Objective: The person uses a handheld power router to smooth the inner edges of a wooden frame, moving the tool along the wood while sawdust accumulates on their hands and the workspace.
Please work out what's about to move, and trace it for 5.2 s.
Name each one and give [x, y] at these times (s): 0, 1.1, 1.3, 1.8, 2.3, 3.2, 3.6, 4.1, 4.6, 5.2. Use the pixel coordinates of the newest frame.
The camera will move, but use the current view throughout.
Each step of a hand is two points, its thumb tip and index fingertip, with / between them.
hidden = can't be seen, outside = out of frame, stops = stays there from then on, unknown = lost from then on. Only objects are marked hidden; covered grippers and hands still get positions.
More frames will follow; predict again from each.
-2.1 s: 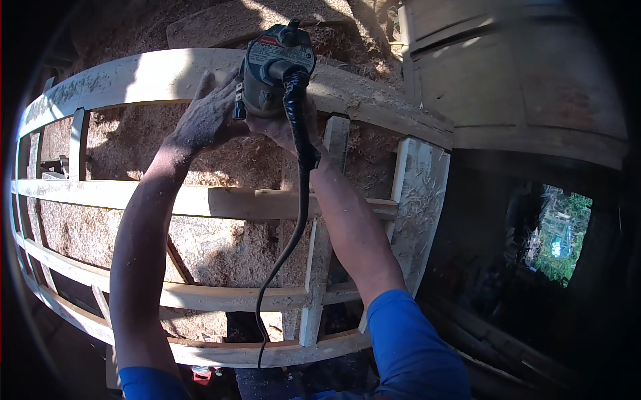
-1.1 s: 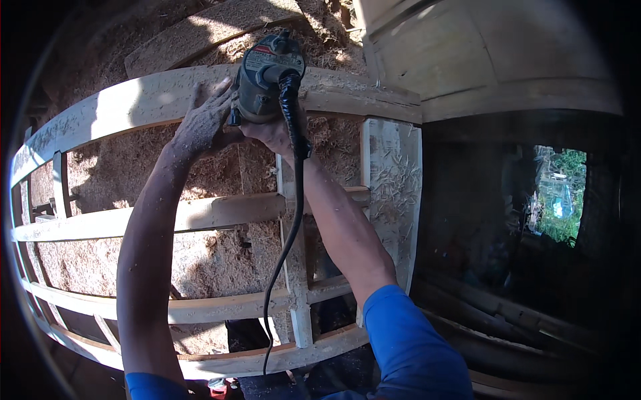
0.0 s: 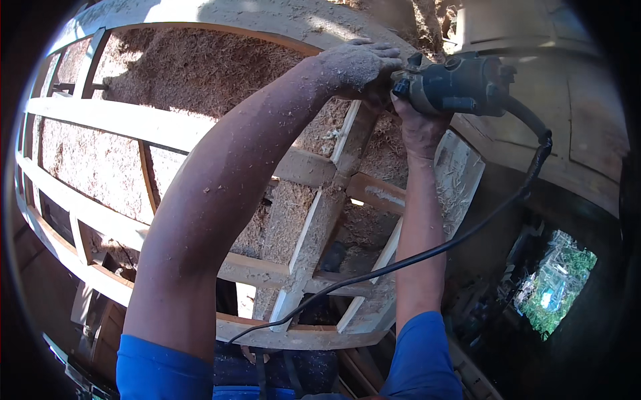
dark teal corded power router: [451, 86] [462, 89] [458, 85] [470, 86] [478, 128] [463, 192] [477, 217] [471, 220] [337, 22] [301, 12]
left hand: [376, 111]/[405, 63] [394, 111]/[416, 75] [391, 108]/[411, 74] [406, 104]/[419, 75] [365, 113]/[387, 55] [352, 130]/[335, 97] [351, 126]/[340, 100] [235, 76]/[232, 66] [204, 80]/[200, 93] [233, 73]/[208, 17]
right hand: [389, 95]/[407, 79] [399, 94]/[428, 76] [394, 92]/[422, 72] [404, 95]/[436, 69] [427, 127]/[465, 114] [416, 175]/[440, 169] [432, 200]/[457, 185] [413, 206]/[454, 193] [278, 58]/[328, 20] [257, 50]/[282, 12]

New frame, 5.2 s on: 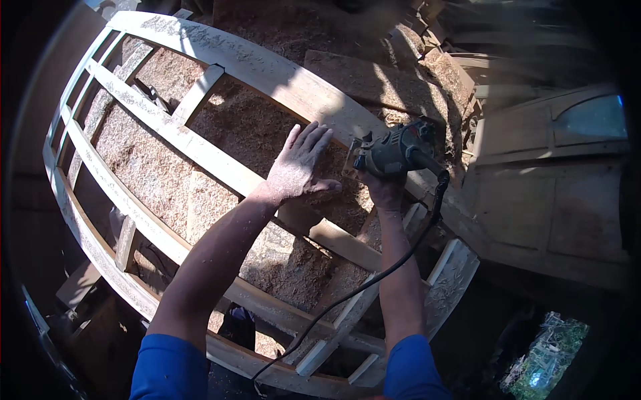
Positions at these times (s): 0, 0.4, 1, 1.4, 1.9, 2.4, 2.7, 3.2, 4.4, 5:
dark teal corded power router: [393, 153] [372, 142] [368, 146] [407, 166] [382, 153] [312, 105] [333, 113] [371, 135] [285, 75] [327, 101]
left hand: [339, 183]/[332, 129] [314, 155]/[334, 125] [333, 169]/[350, 137] [364, 183]/[380, 152] [342, 175]/[357, 136] [284, 144]/[299, 108] [296, 150]/[313, 110] [325, 165]/[345, 126] [257, 126]/[276, 77] [283, 142]/[300, 102]
right hand: [357, 170]/[380, 147] [320, 155]/[338, 128] [363, 151]/[368, 137] [413, 169]/[399, 155] [352, 163]/[366, 143] [299, 123]/[318, 102] [306, 131]/[326, 111] [332, 154]/[361, 126] [262, 107]/[296, 78] [291, 127]/[315, 105]

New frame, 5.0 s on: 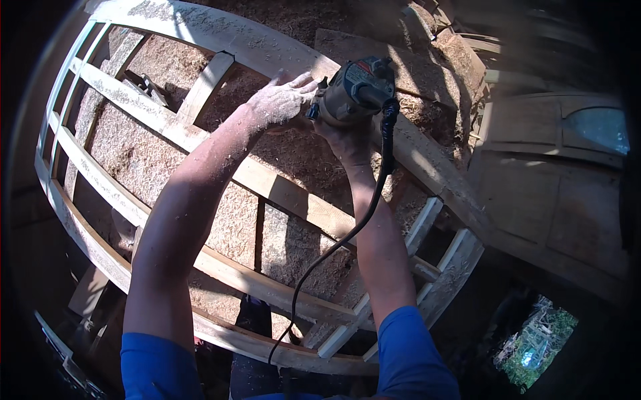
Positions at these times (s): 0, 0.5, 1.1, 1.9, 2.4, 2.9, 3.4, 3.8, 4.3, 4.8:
dark teal corded power router: [353, 92] [419, 140] [297, 51] [374, 92] [333, 69] [266, 43] [321, 62] [309, 43] [263, 29] [275, 28]
left hand: [304, 134]/[321, 91] [357, 157]/[377, 116] [254, 105]/[279, 59] [308, 124]/[333, 83] [274, 108]/[298, 65] [231, 89]/[253, 49] [276, 104]/[303, 68] [260, 94]/[288, 49] [234, 84]/[257, 47] [237, 82]/[254, 40]
right hand: [314, 120]/[340, 96] [377, 144]/[396, 125] [261, 92]/[295, 62] [319, 112]/[344, 88] [283, 93]/[302, 71] [226, 76]/[265, 35] [278, 88]/[305, 64] [259, 77]/[272, 57] [214, 59]/[240, 32] [226, 59]/[245, 35]

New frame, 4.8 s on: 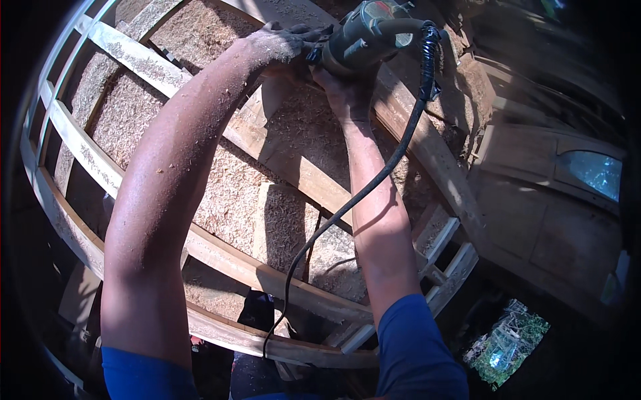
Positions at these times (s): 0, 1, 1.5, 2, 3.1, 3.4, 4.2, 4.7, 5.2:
dark teal corded power router: [361, 41] [440, 148] [471, 254] [459, 288] [411, 304] [383, 159] [357, 79] [363, 67] [365, 59]
left hand: [293, 83]/[319, 40] [373, 141]/[396, 116] [342, 170]/[326, 157] [328, 157]/[323, 149] [206, 240]/[193, 222] [177, 181]/[166, 169] [178, 178]/[169, 162] [172, 111]/[152, 107] [170, 112]/[149, 108]
right hand: [310, 62]/[337, 41] [396, 148]/[425, 137] [441, 243]/[462, 233] [417, 282]/[452, 265] [367, 306]/[383, 284] [327, 152]/[349, 135] [303, 91]/[313, 78] [305, 75]/[323, 62] [308, 64]/[350, 44]

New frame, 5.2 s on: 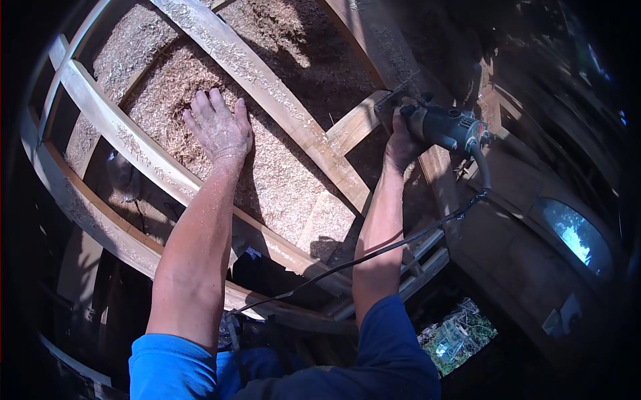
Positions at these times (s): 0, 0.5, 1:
dark teal corded power router: [439, 126] [437, 140] [406, 166]
right hand: [394, 109]/[431, 103] [389, 125]/[407, 115] [353, 157]/[361, 146]

